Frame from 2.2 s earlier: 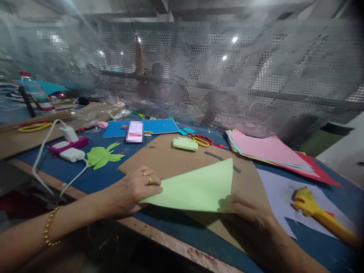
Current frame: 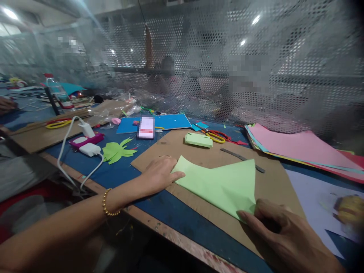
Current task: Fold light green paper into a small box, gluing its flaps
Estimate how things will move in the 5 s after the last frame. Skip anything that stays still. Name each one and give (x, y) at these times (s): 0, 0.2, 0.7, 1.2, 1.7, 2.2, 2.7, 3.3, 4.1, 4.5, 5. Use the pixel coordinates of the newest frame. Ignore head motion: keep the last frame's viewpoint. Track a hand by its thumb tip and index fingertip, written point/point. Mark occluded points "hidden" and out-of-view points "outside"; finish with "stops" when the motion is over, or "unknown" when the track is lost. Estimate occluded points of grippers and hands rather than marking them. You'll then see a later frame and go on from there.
left hand: (183, 173)/(173, 173) (180, 173)/(173, 169) (182, 179)/(182, 185) (192, 188)/(188, 186) (189, 192)/(213, 196) (190, 193)/(210, 197) (189, 198)/(209, 197) (189, 199)/(208, 195) (220, 230)/(219, 198) (203, 228)/(191, 190) (200, 235)/(199, 196)
right hand: (240, 211)/(263, 235) (240, 210)/(262, 233) (240, 210)/(262, 232) (240, 209)/(259, 230) (242, 209)/(257, 229) (255, 229)/(244, 213) (242, 263)/(239, 216) (209, 248)/(210, 210) (213, 243)/(211, 216) (220, 237)/(216, 211) (251, 247)/(248, 233)

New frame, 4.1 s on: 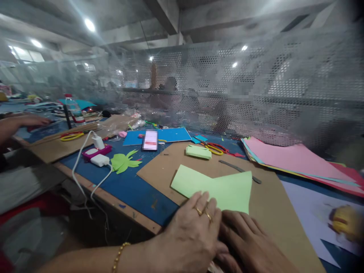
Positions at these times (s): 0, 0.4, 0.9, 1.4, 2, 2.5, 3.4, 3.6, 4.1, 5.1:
light green paper sheet: (215, 190) (216, 191) (217, 194) (214, 191) (218, 192) (216, 193) (201, 188) (202, 187) (202, 187) (204, 189)
flat metal knife: (238, 169) (238, 169) (238, 169) (238, 169) (238, 169) (238, 169) (244, 175) (246, 178) (249, 176) (244, 193)
left hand: (219, 235)/(217, 205) (204, 235)/(192, 199) (202, 243)/(200, 204) (201, 234)/(195, 200) (214, 241)/(210, 197) (223, 262)/(230, 222) (212, 247)/(217, 210) (213, 249)/(217, 210) (216, 248)/(215, 209) (211, 246)/(216, 210)
right hand: (213, 250)/(210, 222) (219, 243)/(215, 218) (247, 250)/(245, 239) (237, 254)/(232, 215) (233, 260)/(231, 216) (278, 213)/(286, 223) (244, 178)/(248, 175) (246, 181)/(250, 180) (252, 180)/(261, 187) (258, 197)/(242, 194)

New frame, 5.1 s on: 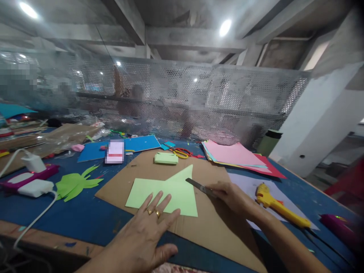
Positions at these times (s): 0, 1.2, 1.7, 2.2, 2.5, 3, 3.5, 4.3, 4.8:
flat metal knife: (202, 189) (203, 218) (200, 216) (192, 221) (187, 221) (184, 222) (177, 220) (169, 220) (173, 218)
left hand: (176, 250)/(180, 212) (162, 202)/(181, 203) (160, 199)/(180, 201) (162, 197)/(177, 197) (161, 193)/(174, 192) (159, 194)/(174, 191) (159, 192)/(173, 190) (158, 193)/(173, 188) (140, 196)/(153, 189)
right hand: (212, 190)/(202, 190) (209, 214)/(198, 213) (204, 212)/(194, 213) (200, 215)/(199, 229) (193, 214)/(204, 230) (190, 215)/(201, 232) (184, 214)/(192, 226) (179, 216)/(193, 226) (179, 214)/(182, 226)

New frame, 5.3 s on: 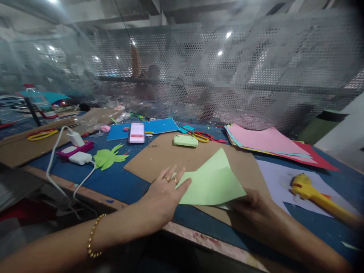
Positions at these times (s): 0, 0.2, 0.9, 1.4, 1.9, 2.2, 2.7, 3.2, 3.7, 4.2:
flat metal knife: (224, 207) (220, 206) (215, 209) (218, 206) (218, 209) (217, 209) (213, 209) (209, 210) (204, 208) (201, 209)
left hand: (176, 200)/(192, 184) (181, 190)/(198, 189) (178, 188)/(197, 188) (181, 202)/(196, 187) (182, 202)/(197, 199) (183, 205)/(198, 191) unknown
right hand: (221, 202)/(222, 214) (220, 198)/(227, 220) (220, 206)/(222, 221) (220, 199)/(234, 221) (221, 202)/(236, 228) (220, 204)/(230, 223) (217, 204)/(224, 222) (212, 204)/(211, 218) (208, 203)/(214, 219) (204, 202)/(207, 217)

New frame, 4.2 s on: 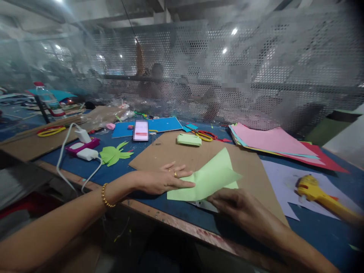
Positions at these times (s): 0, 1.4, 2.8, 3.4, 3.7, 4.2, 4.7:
light green paper sheet: (208, 180) (215, 186) (185, 131) (191, 162) (195, 178) (198, 183) (193, 177)
light green paper offcut: hidden hidden (224, 146) (240, 137) (246, 140) stops
flat metal knife: (205, 206) (244, 154) (245, 164) stops
left hand: (175, 184)/(197, 186) (182, 189)/(200, 188) (172, 133)/(175, 134) (193, 152)/(194, 155) (193, 168)/(197, 169) (179, 149)/(184, 147) (184, 165)/(183, 168)
right hand: (208, 199)/(210, 214) (253, 153)/(247, 156) (246, 141)/(247, 141) (248, 139)/(250, 133) (216, 159)/(211, 150) (221, 166)/(212, 157) (219, 162)/(213, 151)

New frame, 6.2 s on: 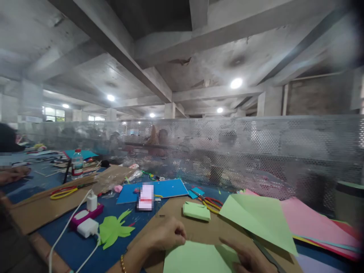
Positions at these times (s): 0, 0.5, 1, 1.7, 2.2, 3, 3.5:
light green paper sheet: (199, 259) (200, 270) (202, 272) outside (208, 272) outside outside
left hand: (182, 244)/(186, 246) (180, 242)/(183, 246) outside outside (176, 259)/outside (177, 257)/(179, 254) (176, 259)/(179, 251)

